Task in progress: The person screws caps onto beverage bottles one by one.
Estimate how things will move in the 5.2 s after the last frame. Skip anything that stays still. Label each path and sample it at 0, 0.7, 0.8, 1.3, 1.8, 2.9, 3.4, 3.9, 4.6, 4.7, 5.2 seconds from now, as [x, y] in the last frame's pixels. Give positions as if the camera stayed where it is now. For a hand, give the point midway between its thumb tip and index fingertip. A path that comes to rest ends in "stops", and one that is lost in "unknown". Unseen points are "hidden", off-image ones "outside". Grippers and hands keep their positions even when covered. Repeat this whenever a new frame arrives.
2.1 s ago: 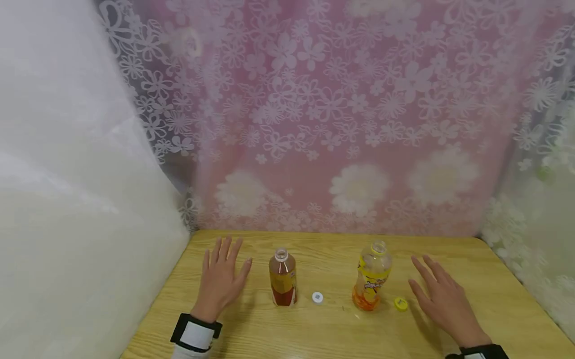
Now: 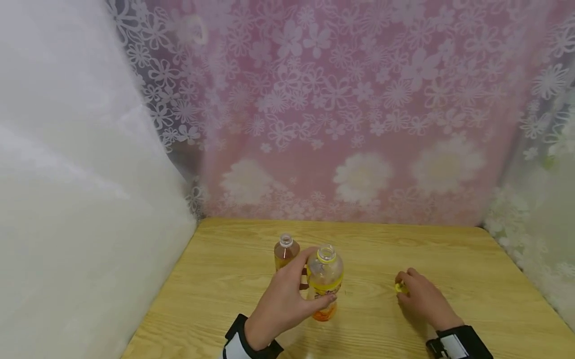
clear bottle with yellow label: [325, 284] [331, 283] [331, 283] [332, 285] [335, 288] [336, 290] [336, 292] [339, 293] stops
yellow bottle cap: [400, 287] [359, 239] [350, 242] [337, 254] [339, 254] [339, 257] [340, 259] [344, 259] stops
left hand: [335, 270] [339, 270] [340, 271] [338, 271] [342, 273] [342, 274] [343, 276] [346, 278] stops
right hand: [398, 289] [358, 242] [349, 245] [337, 256] [335, 255] [343, 258] [339, 260] [338, 264] [345, 264] stops

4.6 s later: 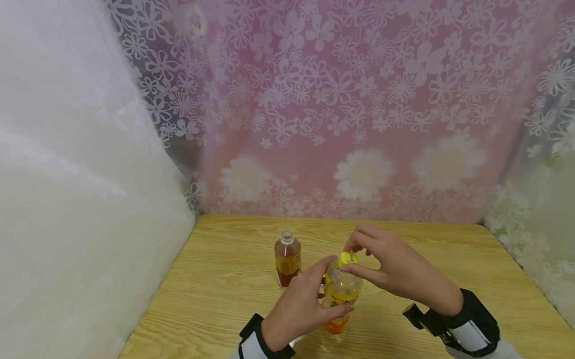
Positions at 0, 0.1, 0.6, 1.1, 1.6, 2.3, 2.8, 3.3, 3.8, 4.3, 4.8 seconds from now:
clear bottle with yellow label: [341, 293] [342, 293] [343, 293] [342, 292] [342, 302] [349, 298] [347, 296] [352, 300] [350, 299] [233, 202] [217, 202]
yellow bottle cap: [348, 259] [348, 259] [349, 258] [348, 257] [348, 261] [357, 260] [359, 259] [362, 262] [359, 261] [214, 166] [210, 177]
left hand: [351, 279] [351, 279] [352, 279] [351, 277] [354, 280] [356, 281] [356, 281] [361, 283] [358, 281] [236, 195] [219, 193]
right hand: [348, 263] [346, 262] [348, 263] [344, 258] [346, 260] [355, 262] [354, 262] [354, 265] [352, 259] [370, 246] [367, 256]

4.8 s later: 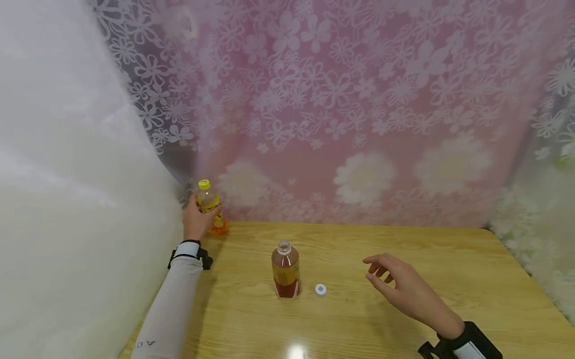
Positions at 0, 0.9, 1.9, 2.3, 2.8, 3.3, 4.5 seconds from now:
square bottle of brown tea: [286, 270] [286, 270] [326, 286] [339, 293] [344, 297] stops
white bottle cap: [321, 289] [321, 289] [354, 262] [370, 249] [359, 258] [349, 266] [346, 267]
left hand: [215, 199] [276, 258] [335, 279] [350, 285] stops
right hand: [366, 267] [338, 280] [327, 290] [367, 252] [358, 258] [348, 269] [350, 266]

